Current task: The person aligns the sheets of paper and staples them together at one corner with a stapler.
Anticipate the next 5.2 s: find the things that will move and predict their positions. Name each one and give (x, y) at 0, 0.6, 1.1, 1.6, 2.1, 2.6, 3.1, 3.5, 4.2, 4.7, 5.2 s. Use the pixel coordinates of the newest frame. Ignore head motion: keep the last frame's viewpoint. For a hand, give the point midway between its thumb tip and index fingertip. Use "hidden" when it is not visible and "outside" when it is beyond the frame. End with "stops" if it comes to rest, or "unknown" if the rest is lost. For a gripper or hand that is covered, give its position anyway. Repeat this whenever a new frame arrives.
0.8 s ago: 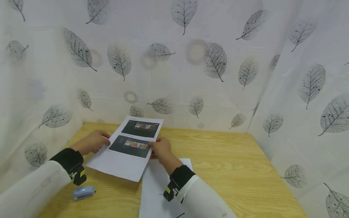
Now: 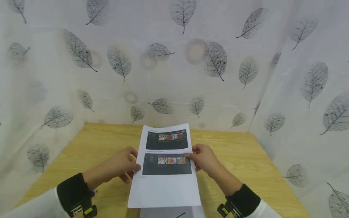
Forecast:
printed sheet with two dark pictures: (166, 164) (171, 188) (170, 191) (171, 192) (171, 192) (170, 192) (170, 191) (170, 190) (171, 190) (169, 185) (170, 168)
stack of white paper sheets: (172, 213) hidden hidden hidden hidden hidden hidden (170, 192) (171, 191) (168, 186) (170, 170)
left hand: (139, 164) (144, 193) (144, 197) (145, 197) (144, 196) (144, 181) (143, 179) (144, 180) (149, 180) (146, 171) (145, 151)
right hand: (187, 155) (191, 178) (191, 183) (193, 185) (194, 184) (194, 180) (193, 180) (194, 180) (191, 180) (191, 176) (196, 156)

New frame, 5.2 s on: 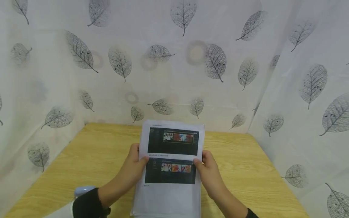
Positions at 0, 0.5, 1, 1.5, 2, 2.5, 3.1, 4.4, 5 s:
printed sheet with two dark pictures: (170, 168) (176, 149) (175, 155) (175, 157) (176, 158) (177, 161) (175, 185) (173, 193) (173, 192)
stack of white paper sheets: (170, 170) (176, 149) (175, 155) (175, 157) (176, 158) (177, 161) (175, 185) (173, 193) (173, 192)
small light blue stapler: (83, 190) (83, 190) (83, 190) (83, 190) (83, 190) (83, 190) (83, 190) (83, 190) (94, 189)
left hand: (145, 151) (148, 143) (153, 152) (152, 157) (153, 155) (152, 157) (153, 178) (151, 191) unknown
right hand: (196, 156) (203, 146) (196, 153) (196, 158) (198, 158) (198, 158) (194, 180) (193, 193) (195, 193)

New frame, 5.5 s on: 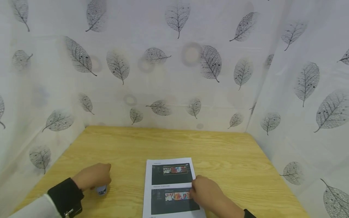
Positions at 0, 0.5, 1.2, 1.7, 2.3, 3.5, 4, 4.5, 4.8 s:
small light blue stapler: (101, 189) (127, 167) (131, 161) (130, 160) (130, 160) (130, 160) (130, 160) (130, 160) (133, 161)
left hand: (109, 176) (125, 164) (128, 159) (144, 176) (149, 172) (148, 165) (148, 163) (148, 163) (141, 158)
right hand: (192, 192) (192, 188) (156, 154) (154, 160) (155, 160) (152, 158) (154, 159) stops

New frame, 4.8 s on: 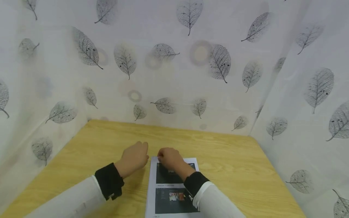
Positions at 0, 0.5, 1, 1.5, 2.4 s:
small light blue stapler: (136, 158) (141, 158) (149, 160) (151, 162) (150, 159)
left hand: (144, 156) (137, 159) (146, 161) (150, 162) (149, 153)

